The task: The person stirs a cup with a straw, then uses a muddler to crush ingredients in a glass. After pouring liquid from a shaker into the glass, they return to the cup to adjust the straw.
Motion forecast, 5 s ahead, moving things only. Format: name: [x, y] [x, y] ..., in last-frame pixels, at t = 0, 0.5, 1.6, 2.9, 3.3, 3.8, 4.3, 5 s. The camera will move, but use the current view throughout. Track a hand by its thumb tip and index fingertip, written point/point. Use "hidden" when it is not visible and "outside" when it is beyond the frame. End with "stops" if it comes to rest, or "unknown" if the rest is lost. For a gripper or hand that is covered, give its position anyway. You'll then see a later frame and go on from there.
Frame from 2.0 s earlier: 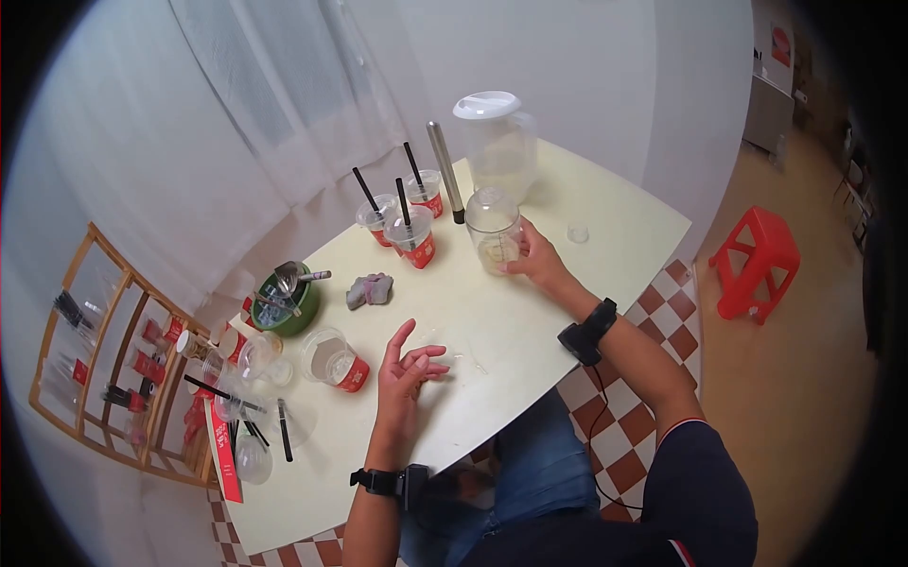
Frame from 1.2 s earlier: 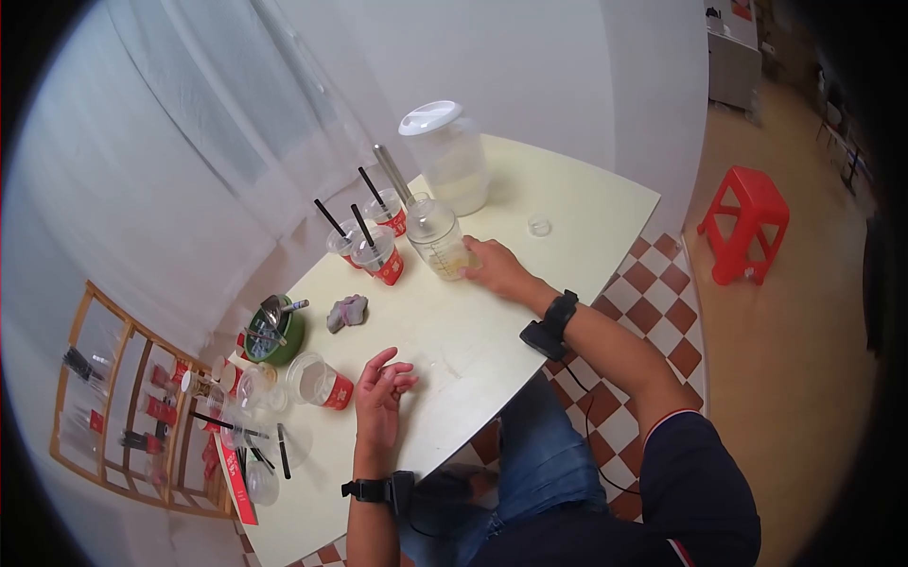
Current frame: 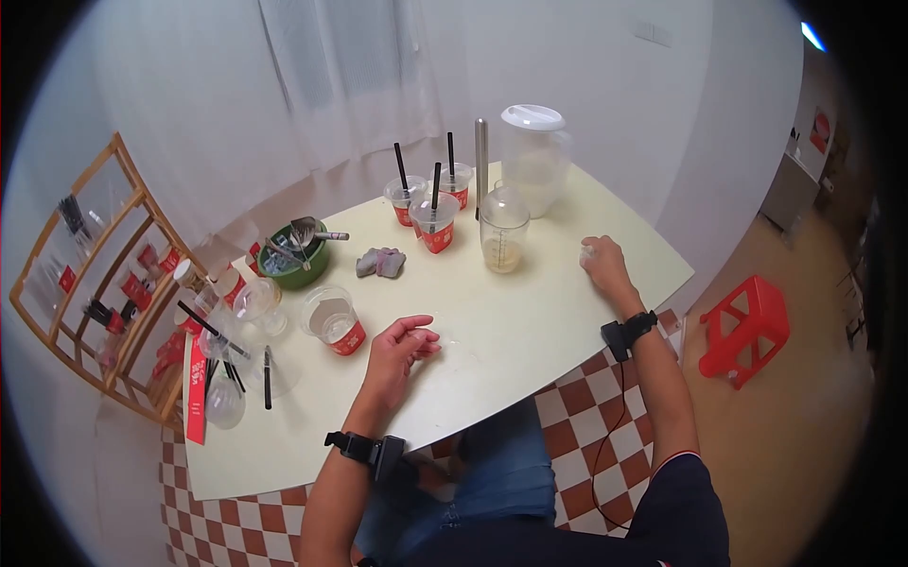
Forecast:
small clear shaker cap: [586, 254] [501, 182] [504, 190] stops
clear plastic cup lid: [272, 373] [272, 373] [272, 373] [318, 311] [328, 313] [333, 315] stops
black straw: [267, 377] [267, 377] [267, 377] [304, 298] [317, 292] [320, 290] [319, 292] [320, 303]
left hand: [422, 333]/[429, 321] [420, 333]/[427, 321] [226, 416]/[212, 398] [296, 307]/[294, 302] [313, 300]/[318, 281] [311, 295]/[321, 282] [310, 296]/[319, 284] [310, 306]/[325, 315]
right hand: [582, 259]/[584, 241] [498, 191]/[489, 168] [359, 345]/[337, 326] [376, 310]/[373, 298] [340, 290]/[339, 293] [343, 298]/[343, 311] [345, 286]/[343, 311] [343, 304]/[344, 306]

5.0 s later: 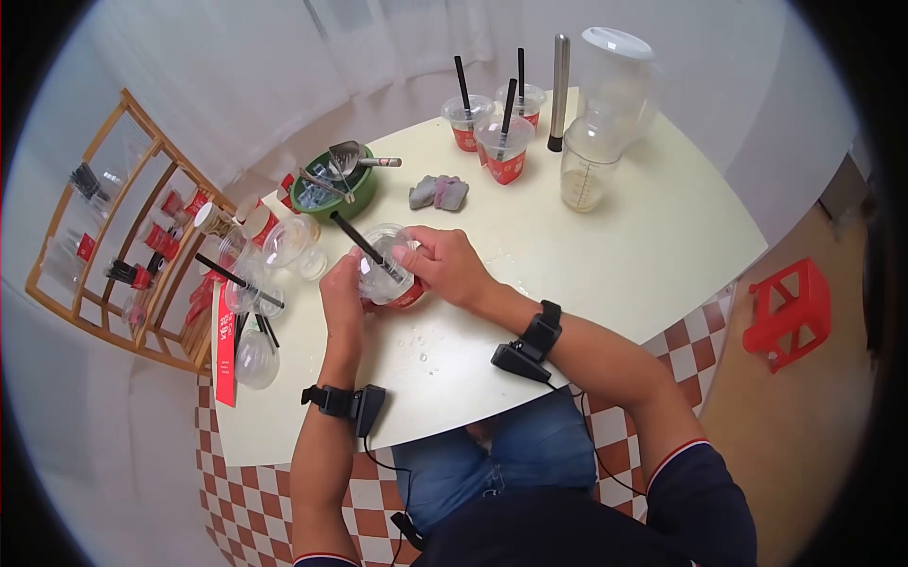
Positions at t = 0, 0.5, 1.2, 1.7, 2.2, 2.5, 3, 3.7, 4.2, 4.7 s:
clear plastic cup lid: [386, 262] [381, 261] [388, 263] [390, 270] [388, 272] [391, 269] [390, 268] [389, 269] [386, 275] [379, 281]
black straw: [366, 247] [358, 251] [376, 241] [377, 249] [373, 272] [380, 243] [379, 250] [377, 252] [374, 258] hidden
left hand: [354, 250]/[373, 260] [349, 251]/[372, 247] [357, 254]/[369, 254] [361, 246]/[370, 225] [362, 247]/[370, 227] [363, 245]/[373, 225] [364, 247]/[372, 225] [364, 247]/[371, 225] [363, 249]/[374, 230] [363, 250]/[369, 234]
right hand: [397, 249]/[397, 249] [400, 240]/[392, 241] [399, 235]/[398, 194] [367, 214]/[356, 168] [353, 238]/[324, 211] [377, 222]/[356, 184] [370, 226]/[344, 197] [364, 218]/[341, 197] [362, 243]/[334, 222] [364, 257]/[320, 244]

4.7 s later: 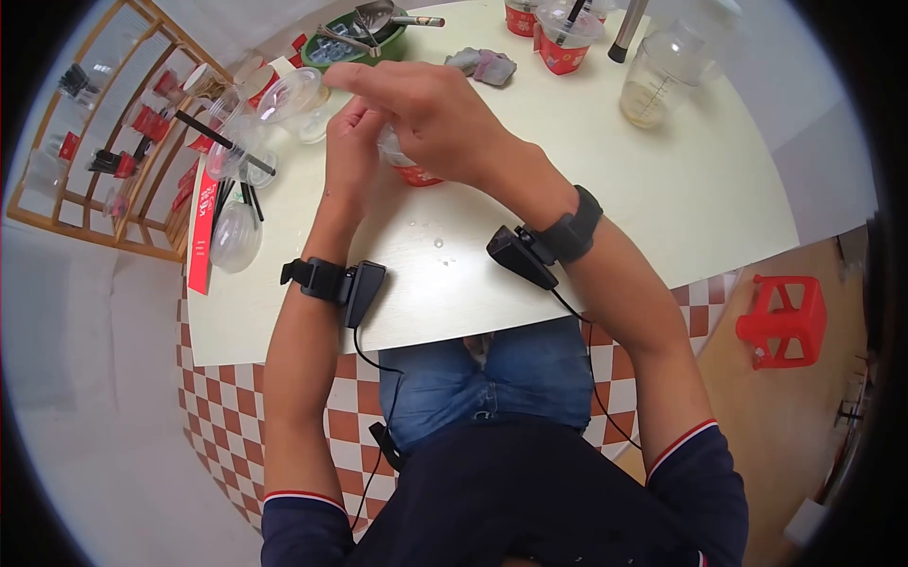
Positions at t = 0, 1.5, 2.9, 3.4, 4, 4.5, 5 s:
clear plastic cup lid: [397, 143] [411, 133] [406, 140] [416, 129] [408, 132] [417, 129] [400, 133]
black straw: hidden [412, 115] hidden [416, 85] [419, 82] [421, 81] [412, 97]
right hand: [391, 100]/[336, 74] [405, 86]/[359, 39] [398, 95]/[339, 55] [409, 76]/[385, 28] [404, 87]/[362, 41] [422, 64]/[402, 16] [409, 86]/[385, 40]

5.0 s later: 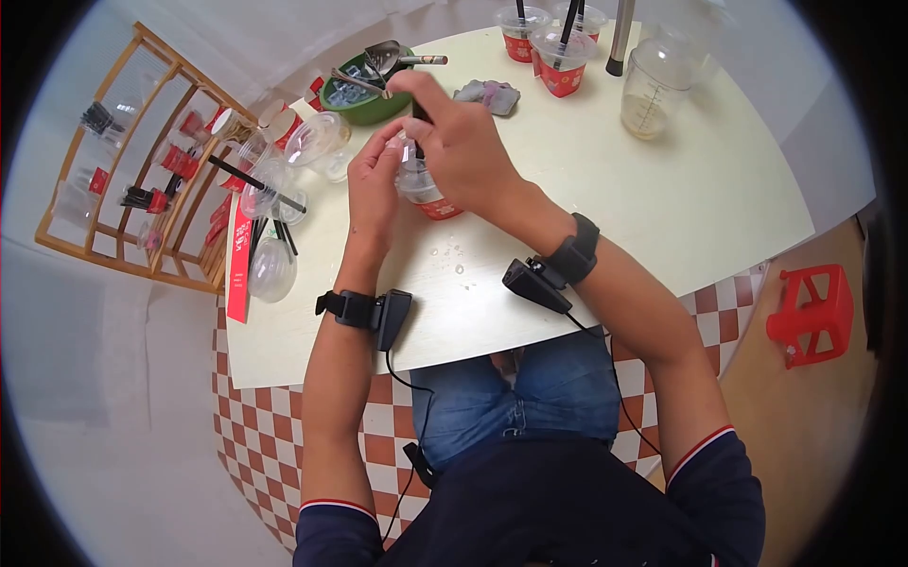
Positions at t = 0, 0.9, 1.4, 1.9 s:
right hand: [417, 128]/[390, 89] [409, 132]/[378, 98] [409, 122]/[369, 82] [403, 139]/[364, 108]

